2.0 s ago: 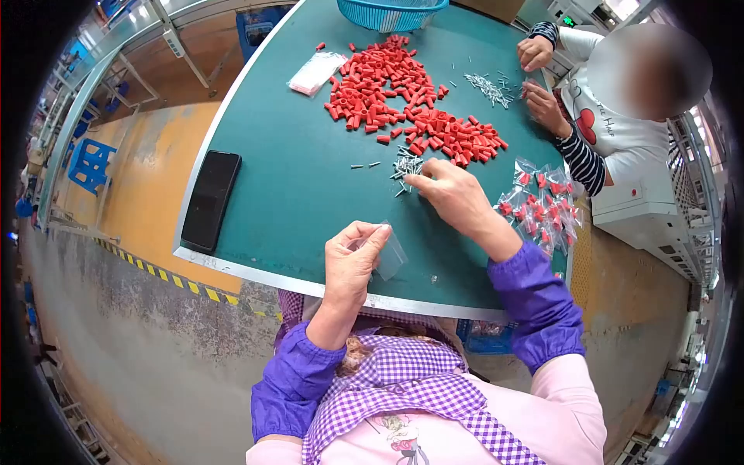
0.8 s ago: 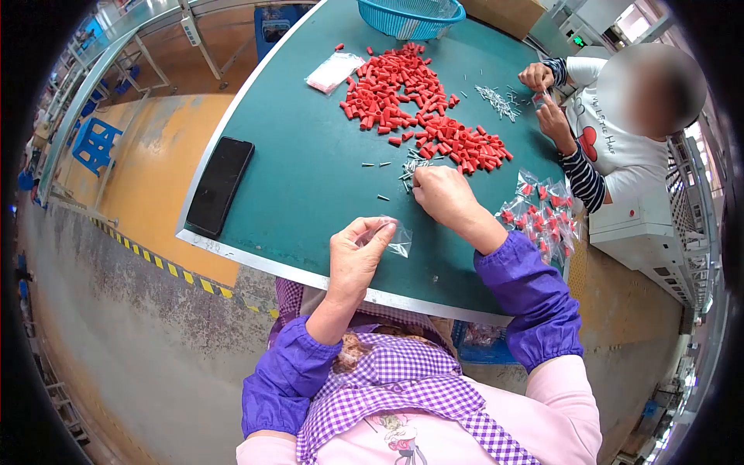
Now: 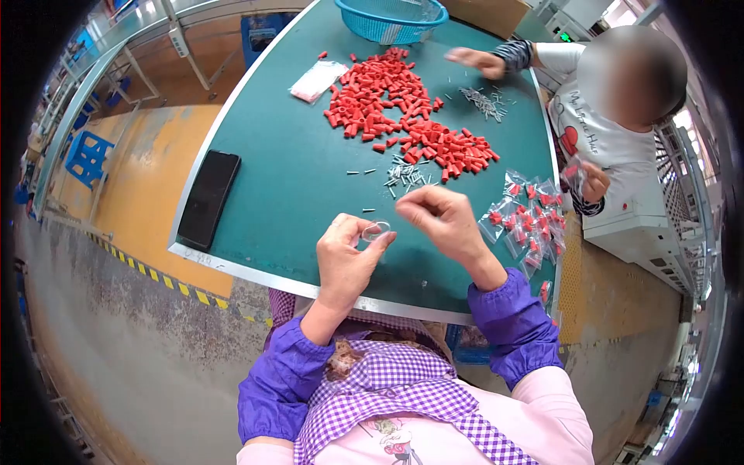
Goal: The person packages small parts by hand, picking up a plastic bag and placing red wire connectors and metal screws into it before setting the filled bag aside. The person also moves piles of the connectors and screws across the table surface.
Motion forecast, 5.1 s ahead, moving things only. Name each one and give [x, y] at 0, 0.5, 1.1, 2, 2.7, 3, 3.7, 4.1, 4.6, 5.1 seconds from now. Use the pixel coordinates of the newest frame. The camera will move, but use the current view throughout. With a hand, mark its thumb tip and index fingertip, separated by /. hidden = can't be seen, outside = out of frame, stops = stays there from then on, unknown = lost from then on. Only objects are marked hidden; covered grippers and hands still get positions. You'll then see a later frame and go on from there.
small clear zip bag: [375, 234] [387, 233] [405, 234] [405, 237] [421, 240] [421, 232] [427, 244] [500, 214] hidden hidden
small clear zip bag: hidden hidden hidden hidden hidden hidden hidden [395, 254] [395, 248] [371, 262]
bunch of empty clear bags: hidden hidden hidden hidden [377, 241] [383, 239] [392, 248] [382, 250] [362, 260] hidden
few red wire connectors: hidden [449, 171] [458, 177] hidden [422, 247] [425, 238] [472, 223] [496, 215] hidden hidden
left hand: [388, 235]/[375, 233] [400, 236]/[387, 236] [416, 235]/[403, 234] [418, 238]/[413, 227] [407, 235]/[405, 231] [410, 231]/[409, 231] [420, 244]/[420, 243] [388, 219]/[400, 207] [344, 228]/[365, 219] [363, 241]/[366, 239]
right hand: [403, 211]/[403, 204] [448, 175]/[449, 169] [462, 183]/[465, 178] [417, 236]/[420, 227] [434, 222]/[431, 221] [432, 217]/[430, 221] [430, 235]/[431, 237] [497, 221]/[502, 214] [410, 231]/[406, 234] [390, 191]/[392, 184]

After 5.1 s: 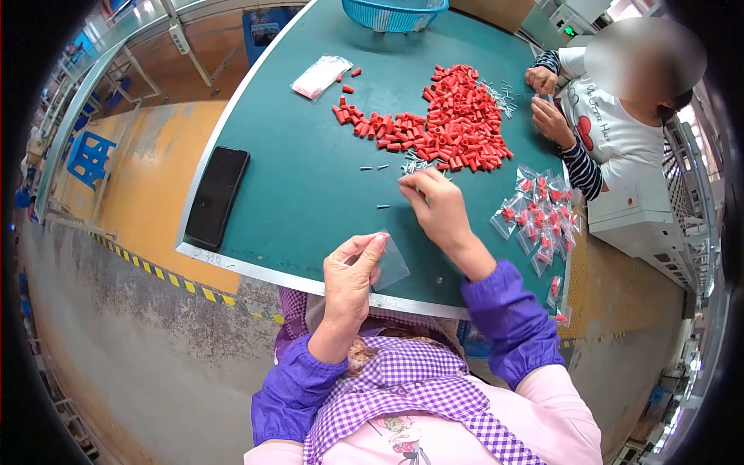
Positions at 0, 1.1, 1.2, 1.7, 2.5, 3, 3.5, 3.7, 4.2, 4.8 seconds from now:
small clear zip bag: [388, 260] [347, 260] [348, 260] [349, 254] [352, 259] [357, 253] [381, 244] [393, 239] [403, 238] [409, 227]
few metal screws: hidden [379, 215] [381, 212] [393, 229] [393, 226] [400, 229] [414, 227] [408, 230] hidden hidden
left hand: [380, 239]/[383, 237] [347, 239]/[344, 243] [347, 239]/[344, 243] [349, 231]/[347, 233] [357, 240]/[353, 241] [367, 252]/[362, 243] [397, 242]/[387, 239] [408, 239]/[397, 236] [421, 240]/[409, 235] [427, 228]/[416, 224]
right hand: [406, 188]/[408, 181] [381, 213]/[386, 206] [379, 216]/[382, 208] [392, 211]/[395, 205] [390, 232]/[401, 225] [405, 233]/[408, 230] [413, 230]/[414, 226] [417, 230]/[419, 223] [457, 168]/[457, 159] [452, 170]/[454, 166]

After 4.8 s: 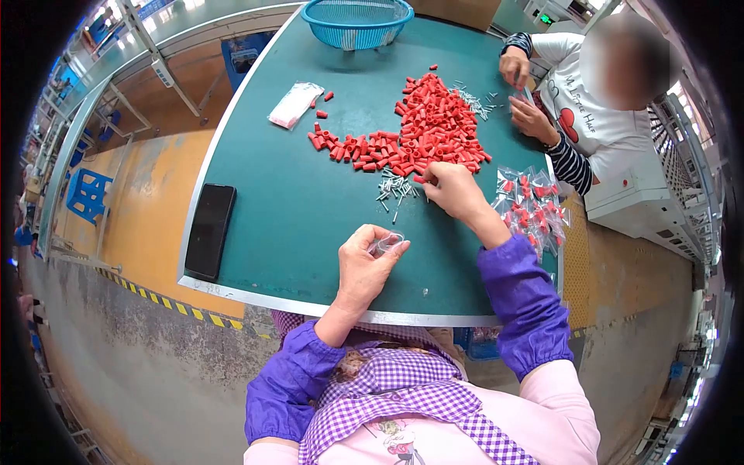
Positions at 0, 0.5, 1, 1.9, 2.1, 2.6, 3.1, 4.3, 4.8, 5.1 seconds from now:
small clear zip bag: [387, 244] [386, 240] [394, 239] [403, 245] [406, 242] [405, 243] [415, 256] hidden hidden hidden
small clear zip bag: hidden hidden hidden hidden hidden hidden hidden [393, 251] [394, 258] [399, 231]
bunch of empty clear bags: hidden hidden hidden [370, 245] [369, 251] [366, 254] [383, 260] [372, 268] [378, 274] [369, 259]
few red wire connectors: [420, 179] [391, 238] [396, 239] [407, 247] [413, 244] [410, 246] [416, 262] hidden hidden hidden
left hand: [404, 244]/[393, 241] [400, 237]/[392, 229] [405, 242]/[401, 230] [395, 239]/[391, 221] [392, 241]/[393, 239] [394, 248]/[390, 246] [411, 254]/[409, 254] [356, 239]/[375, 229] [379, 239]/[388, 234] [354, 230]/[370, 222]
right hand: [427, 183]/[429, 178] [411, 241]/[404, 232] [413, 226]/[414, 220] [414, 229]/[409, 229] [418, 227]/[413, 230] [420, 232]/[417, 230] [422, 250]/[419, 248] [405, 242]/[397, 248] [393, 244]/[393, 248] [409, 221]/[403, 226]

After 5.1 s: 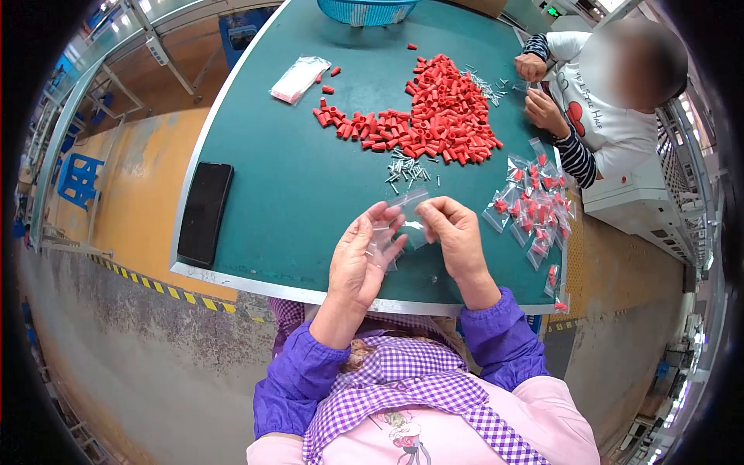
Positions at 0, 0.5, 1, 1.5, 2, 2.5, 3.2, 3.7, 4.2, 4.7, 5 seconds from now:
small clear zip bag: [413, 216] [387, 238] [392, 243] [392, 246] [399, 251] [393, 241] [392, 240] [385, 225] [387, 223] [404, 225] [412, 232]
few metal screws: hidden hidden hidden [426, 174] [427, 185] [418, 219] hidden hidden hidden hidden hidden
few red wire connectors: hidden hidden hidden hidden hidden hidden [410, 151] [422, 160] [394, 219] [407, 231] [421, 236]
left hand: [365, 214]/[382, 205] [374, 220]/[379, 206] [380, 225]/[382, 224] [390, 226]/[394, 223] [405, 235]/[400, 231] [409, 241]/[403, 234] [411, 240]/[405, 232] [403, 223]/[396, 216] [409, 221]/[403, 212] [408, 219]/[415, 197] [411, 220]/[409, 204]
right hand: [424, 206]/[417, 211] [393, 226]/[387, 232] [424, 172]/[432, 174] [429, 176]/[432, 175] [429, 187]/[429, 186] [422, 225]/[422, 220] [423, 158]/[416, 146] [429, 164]/[424, 153] [406, 216]/[406, 211] [420, 205]/[417, 205] [431, 211]/[427, 211]

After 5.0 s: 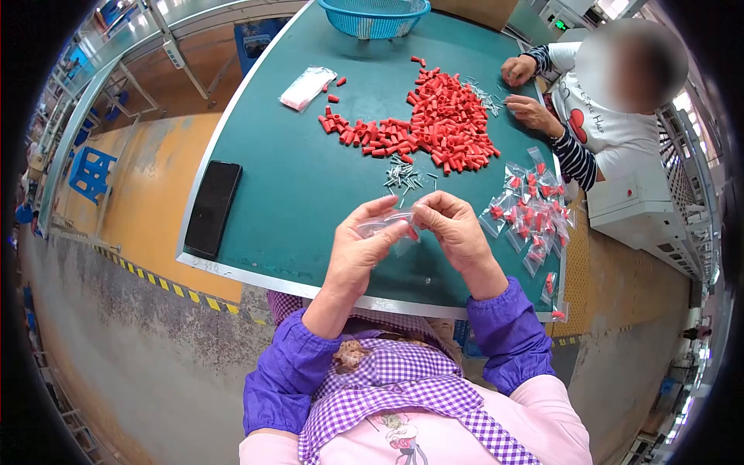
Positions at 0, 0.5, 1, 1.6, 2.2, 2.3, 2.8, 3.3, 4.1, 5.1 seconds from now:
small clear zip bag: [402, 229] [405, 221] [435, 223] hidden hidden hidden hidden hidden hidden hidden
small clear zip bag: hidden hidden hidden [395, 244] [391, 250] [391, 246] [386, 248] [385, 239] [380, 234] [384, 231]
bunch of empty clear bags: [371, 228] [367, 233] [378, 241] hidden hidden hidden hidden hidden hidden hidden
few red wire connectors: [412, 234] [410, 227] [438, 227] hidden hidden hidden hidden hidden hidden hidden
left hand: [401, 217]/[400, 203] [398, 219]/[397, 219] [389, 213]/[399, 205] [372, 215]/[396, 205] [372, 224]/[388, 223] [370, 224]/[387, 220] [391, 233]/[390, 218] [381, 224]/[386, 220] [379, 221]/[384, 223] [386, 222]/[383, 225]
right hand: [422, 210]/[418, 211] [420, 209]/[418, 212] [447, 214]/[445, 217] [390, 234]/[391, 230] [392, 232]/[387, 235] [398, 223]/[392, 226] [396, 233]/[389, 232] [418, 191]/[418, 188] [411, 178]/[412, 176] [417, 192]/[415, 190]

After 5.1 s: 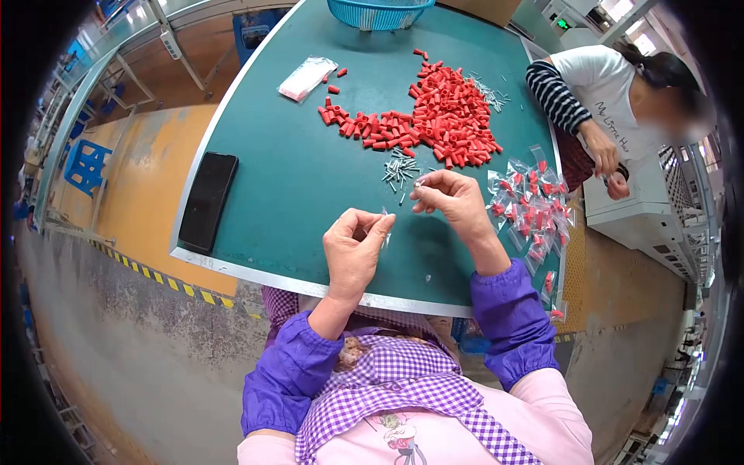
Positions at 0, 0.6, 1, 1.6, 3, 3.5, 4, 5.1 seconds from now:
small clear zip bag: [385, 228] [377, 230] [383, 239] [380, 227] [384, 220] [383, 226] [370, 223] [332, 216]
few metal screws: [418, 185] [411, 212] [412, 210] [389, 241] [395, 210] [381, 221] hidden [334, 220]
left hand: [387, 219]/[384, 222] [380, 217]/[376, 218] [388, 232]/[385, 230] [378, 217]/[382, 211] [393, 227]/[383, 209] [390, 228]/[384, 212] [376, 228]/[366, 213] [317, 206]/[315, 191]
right hand: [420, 188]/[417, 185] [413, 216]/[410, 211] [415, 216]/[412, 211] [393, 248]/[389, 240] [410, 220]/[405, 208] [394, 224]/[387, 214] [410, 229]/[408, 219] [374, 138]/[373, 136]

